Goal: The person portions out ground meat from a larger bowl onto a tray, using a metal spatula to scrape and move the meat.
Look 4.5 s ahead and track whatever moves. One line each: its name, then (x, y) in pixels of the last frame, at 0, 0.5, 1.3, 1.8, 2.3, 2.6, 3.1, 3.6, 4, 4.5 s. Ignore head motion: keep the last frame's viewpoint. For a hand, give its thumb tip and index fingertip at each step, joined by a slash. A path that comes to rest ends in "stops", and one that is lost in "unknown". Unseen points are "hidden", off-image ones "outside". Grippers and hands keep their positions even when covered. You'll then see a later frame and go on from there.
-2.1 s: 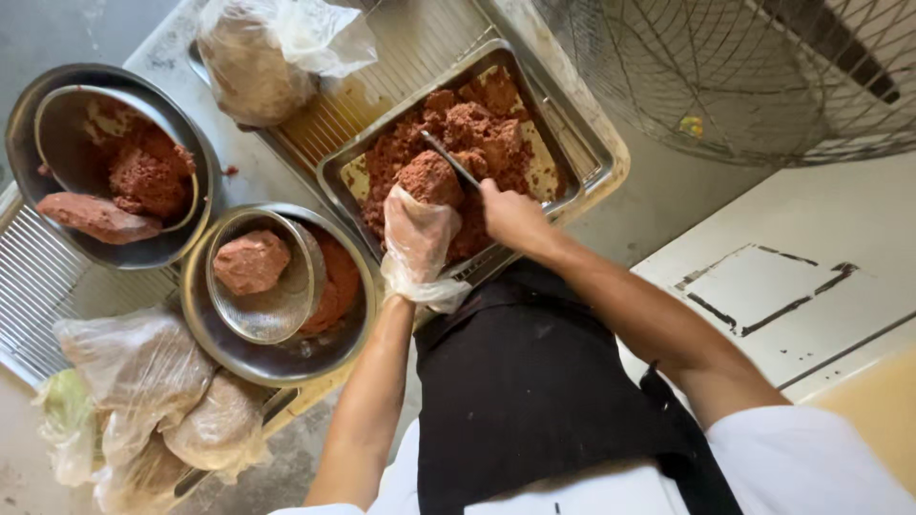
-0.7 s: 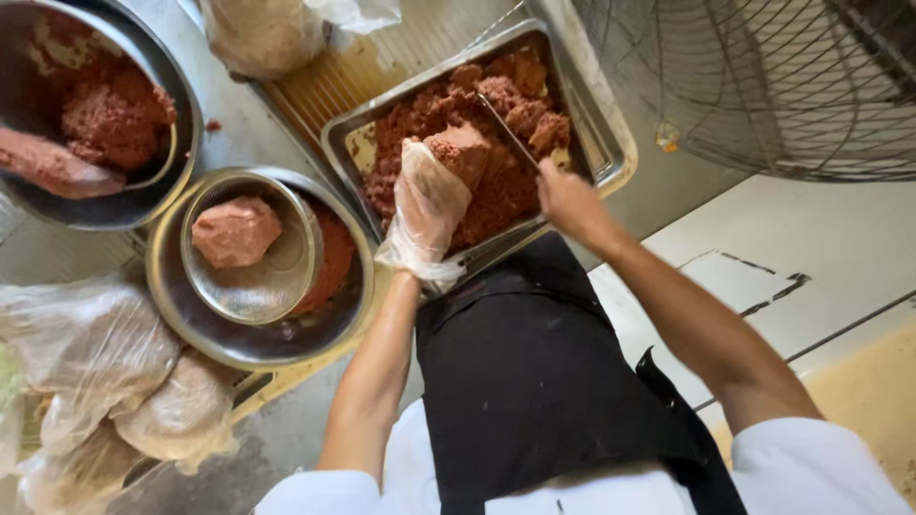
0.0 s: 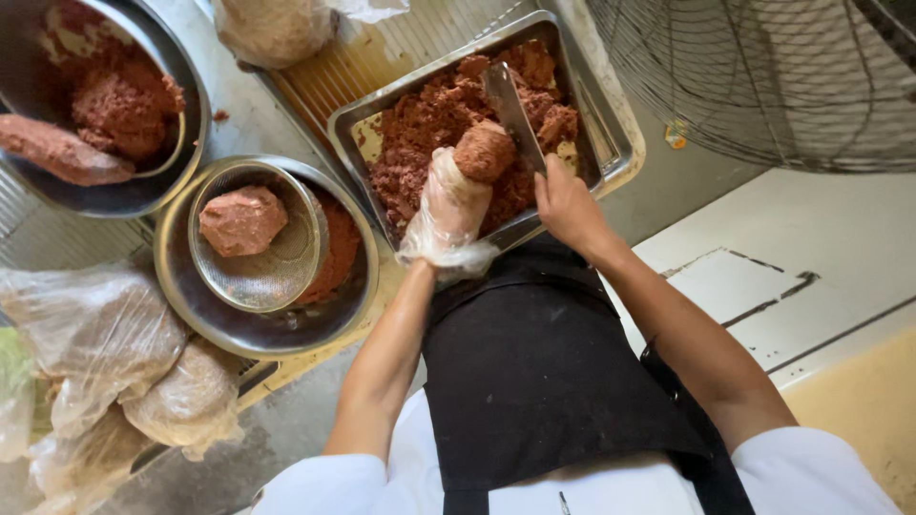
metal cleaver with black handle: (515, 117) (506, 141) (482, 132) (492, 122) (465, 120) (475, 123) (477, 105) (492, 126) (478, 123) (476, 119)
large chunk of ground meat: (481, 153) (473, 156) (475, 154) (480, 147) (469, 149) (473, 149) (467, 148) stops
left hand: (486, 188)/(471, 151) (482, 186)/(459, 142) (486, 187)/(469, 146) (487, 193)/(477, 158) (482, 197)/(474, 167) (478, 198)/(470, 172) (469, 211)/(462, 188) (469, 193)/(463, 179) stops
right hand: (537, 176)/(545, 167) (530, 197)/(537, 195) (512, 178)/(517, 172) (519, 176)/(525, 166) (504, 169)/(505, 154) (507, 178)/(514, 175) (515, 169)/(522, 164) (525, 165)/(532, 158) (510, 170)/(517, 159) (498, 162)/(509, 144)

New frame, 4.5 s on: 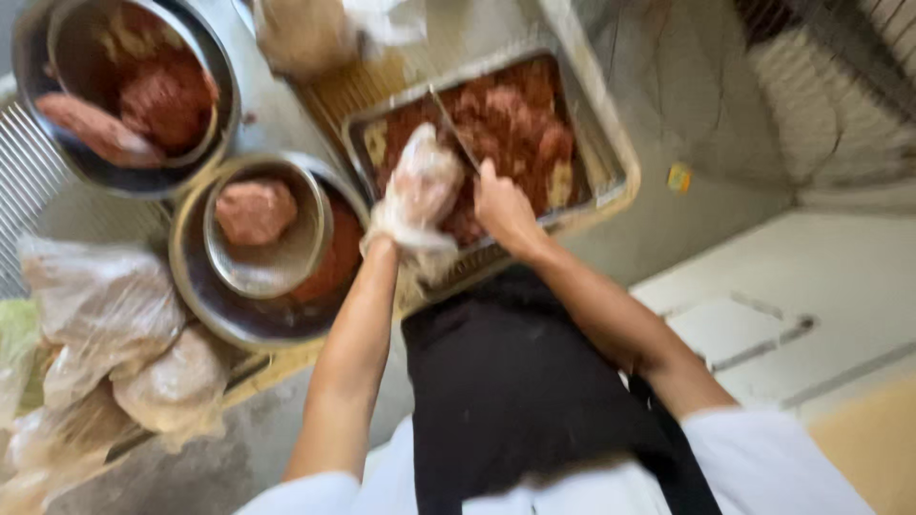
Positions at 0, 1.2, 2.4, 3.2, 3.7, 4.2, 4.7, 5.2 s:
metal cleaver with black handle: (457, 133) (477, 140) (462, 146) (474, 145) (503, 169) (495, 167) (465, 132) (456, 136)
large chunk of ground meat: (445, 154) (442, 164) (429, 169) (433, 165) (457, 162) (463, 153) (460, 156) (466, 160)
left hand: (443, 197)/(437, 181) (452, 203)/(442, 181) (447, 193)/(418, 165) (445, 194)/(425, 172) (477, 193)/(454, 151) (486, 177)/(465, 132) (479, 178)/(449, 136) (469, 187)/(461, 163)
right hand: (475, 173)/(487, 159) (501, 180)/(510, 172) (486, 192)/(495, 193) (493, 191)/(496, 194) (515, 201)/(519, 209) (513, 204)/(520, 204) (504, 191)/(509, 179) (497, 189)/(497, 173)

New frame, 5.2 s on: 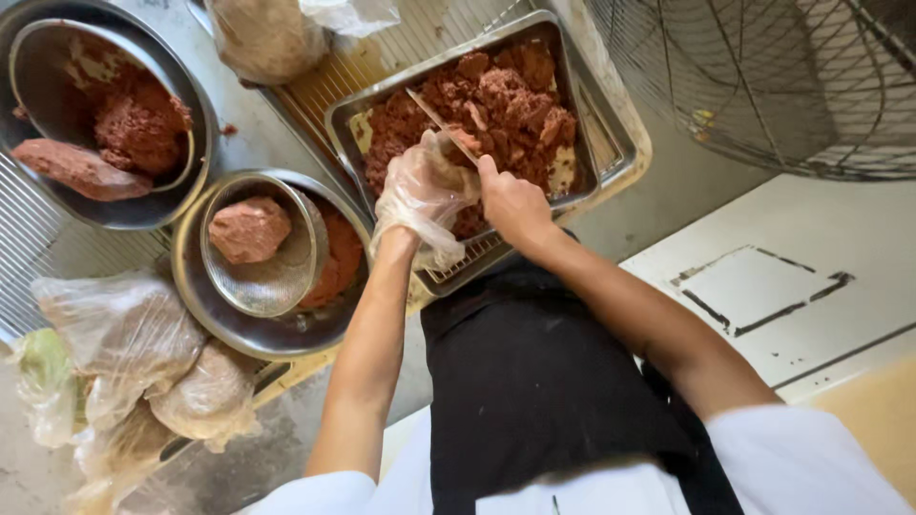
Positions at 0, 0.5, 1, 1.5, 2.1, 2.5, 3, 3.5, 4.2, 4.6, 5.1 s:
metal cleaver with black handle: (444, 127) (455, 137) (455, 154) (469, 155) (451, 144) (452, 138) (460, 148) (465, 148) (468, 157) (454, 131) (469, 130)
large chunk of ground meat: (455, 156) (459, 172) (464, 189) (452, 184) (450, 158) (443, 164) (445, 164) (444, 177) (443, 162) (440, 168) (454, 167)
left hand: (461, 184)/(450, 159) (465, 191)/(438, 147) (457, 194)/(452, 169) (462, 209)/(433, 161) (473, 196)/(424, 147) (471, 197)/(429, 157) (441, 221)/(433, 223) (414, 219)/(408, 217) (444, 182)/(435, 192) (463, 192)/(450, 178) (465, 203)/(431, 151)
right hand: (492, 180)/(492, 162) (494, 186)/(498, 176) (507, 193)/(504, 182) (497, 200)/(503, 194) (498, 196)/(501, 186) (494, 201)/(498, 192) (494, 207)/(501, 198) (498, 207)/(504, 199) (498, 211)/(507, 206) (485, 201)/(492, 196) (497, 204)/(503, 192)

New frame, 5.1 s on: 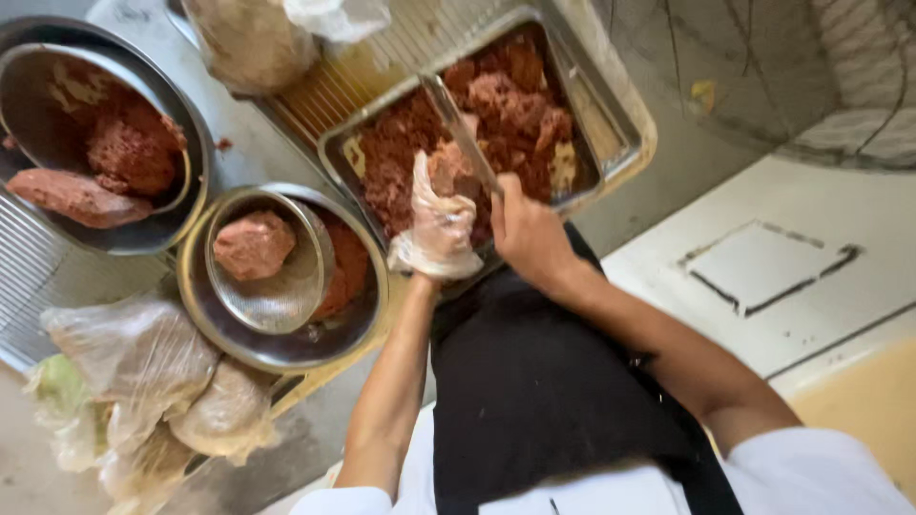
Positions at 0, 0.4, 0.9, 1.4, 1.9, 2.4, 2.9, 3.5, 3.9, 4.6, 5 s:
metal cleaver with black handle: (462, 133) (453, 138) (448, 142) (446, 140) (482, 151) (445, 163) (459, 168) (469, 154) (488, 151) (501, 156) (500, 143)
large chunk of ground meat: (449, 170) (447, 172) (449, 178) (450, 174) (458, 192) (454, 191) (462, 195) (459, 195) (451, 183) (440, 191) (419, 206)
left hand: (462, 206)/(426, 155) (471, 189)/(444, 152) (474, 209)/(452, 173) (472, 205)/(438, 171) (447, 206)/(422, 159) (446, 193)/(444, 162) (442, 188)/(451, 166) (432, 194)/(443, 173) (412, 190)/(419, 163) (450, 176)/(457, 149) (439, 202)/(443, 173)
right hand: (494, 206)/(500, 194) (493, 198)/(497, 186) (486, 199)/(492, 192) (489, 202)/(496, 195) (509, 197)/(515, 191) (503, 205)/(502, 195) (507, 203)/(507, 196) (511, 187)/(515, 183) (516, 202)/(526, 199) (529, 196)/(538, 193) (525, 202)/(531, 193)

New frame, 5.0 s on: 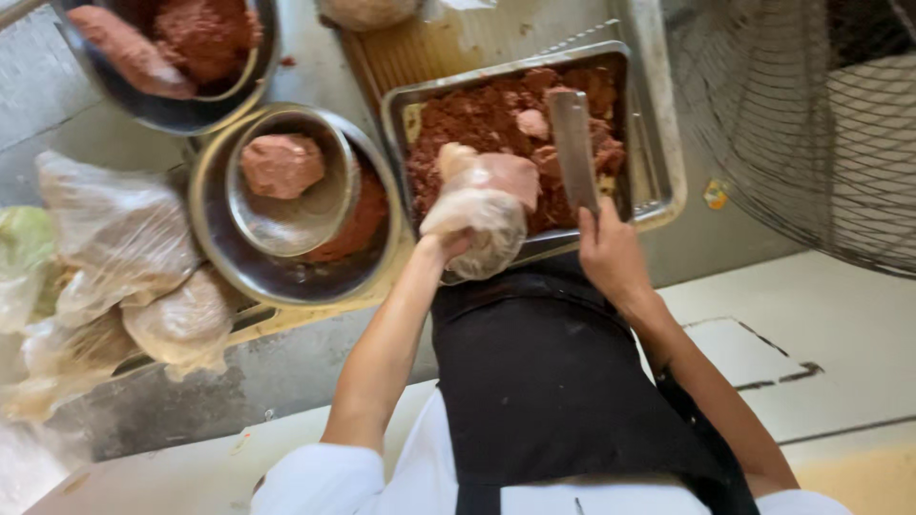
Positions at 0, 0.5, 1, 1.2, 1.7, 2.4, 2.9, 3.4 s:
metal cleaver with black handle: (574, 150) (520, 173) (542, 171) (545, 171) (583, 136) (544, 124) (544, 124) (578, 119)
large chunk of ground meat: (504, 179) (522, 154) (522, 154) (522, 154) (522, 154) (522, 154) (471, 142) (517, 161)
left hand: (488, 188)/(501, 161) (467, 208)/(476, 180) (451, 227)/(439, 186) (472, 202)/(464, 168) (475, 211)/(477, 200) (468, 180)/(466, 167) (489, 136)/(477, 135) (531, 172)/(522, 149)
right hand: (583, 211)/(588, 205) (545, 218)/(551, 216) (565, 223)/(569, 223) (566, 225)/(569, 222) (591, 191)/(593, 188) (484, 320)/(494, 310) (540, 216)/(554, 173) (588, 188)/(608, 149)

